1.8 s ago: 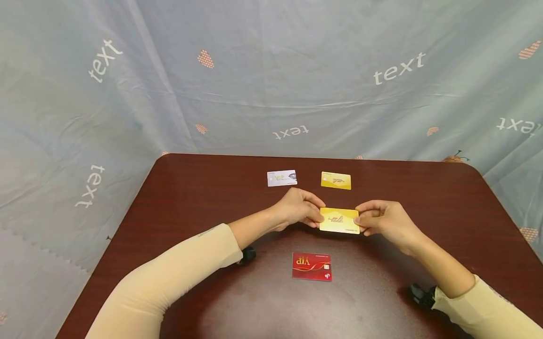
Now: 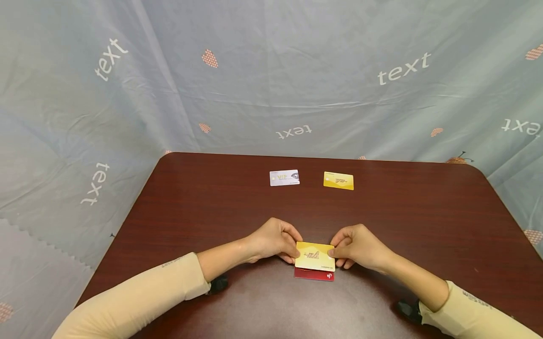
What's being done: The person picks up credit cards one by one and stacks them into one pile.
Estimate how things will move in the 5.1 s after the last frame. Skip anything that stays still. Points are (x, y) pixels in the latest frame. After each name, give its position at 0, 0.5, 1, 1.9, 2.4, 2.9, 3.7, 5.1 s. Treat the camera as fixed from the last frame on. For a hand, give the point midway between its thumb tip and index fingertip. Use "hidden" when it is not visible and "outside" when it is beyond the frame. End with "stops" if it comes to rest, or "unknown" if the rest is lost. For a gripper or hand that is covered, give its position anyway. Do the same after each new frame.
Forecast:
left hand: (290, 250) (288, 255) (286, 255) (286, 256) (286, 256) (288, 249) (297, 198) (314, 169)
right hand: (317, 252) (316, 257) (316, 258) (315, 259) (315, 259) (317, 250) (337, 206) (343, 171)

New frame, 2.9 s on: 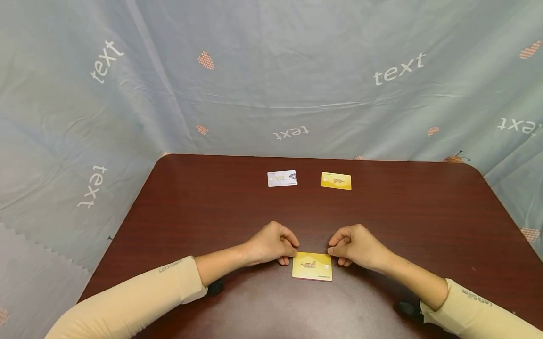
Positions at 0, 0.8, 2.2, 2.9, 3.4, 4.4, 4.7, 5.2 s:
left hand: (286, 250) (295, 199) (312, 169) (312, 176) (312, 177) stops
right hand: (316, 250) (334, 206) (340, 171) (338, 177) stops

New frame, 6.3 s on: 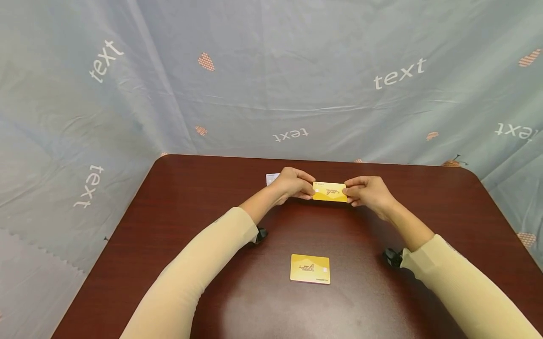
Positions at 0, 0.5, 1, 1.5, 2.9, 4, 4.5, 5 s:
yellow credit card: (330, 192) (326, 198) (322, 206) (318, 211) (307, 233) (308, 260) (310, 265) (309, 269)
left hand: (304, 187) (300, 192) (295, 200) (291, 204) (278, 226) (281, 252) (284, 257) (283, 261)
right hand: (332, 187) (328, 195) (324, 202) (321, 208) (311, 228) (311, 252) (311, 258) (311, 262)

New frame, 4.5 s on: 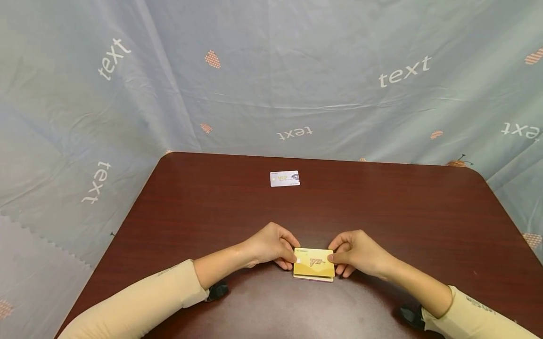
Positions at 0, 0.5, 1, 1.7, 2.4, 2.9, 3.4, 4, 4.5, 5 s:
left hand: (288, 254) (287, 258) (287, 259) (287, 259) (282, 246) (270, 219) (264, 196) (260, 181) (259, 172) (260, 175)
right hand: (315, 256) (316, 260) (316, 262) (315, 261) (318, 249) (318, 217) (312, 195) (299, 178) (293, 176) (287, 175)

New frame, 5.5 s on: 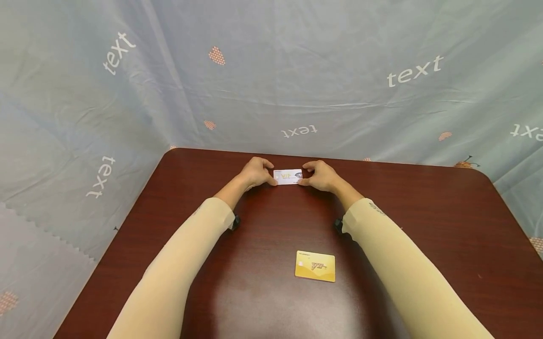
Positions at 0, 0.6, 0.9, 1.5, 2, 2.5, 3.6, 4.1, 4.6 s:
white VIP card: (288, 177) (288, 177) (288, 177) (291, 180) (295, 183) (300, 188) (313, 207) (317, 215) (322, 227)
left hand: (265, 175) (265, 176) (265, 177) (267, 178) (270, 181) (275, 185) (286, 201) (290, 209) (294, 220)
right hand: (289, 173) (288, 175) (288, 176) (291, 177) (294, 177) (301, 183) (315, 203) (320, 212) (324, 223)

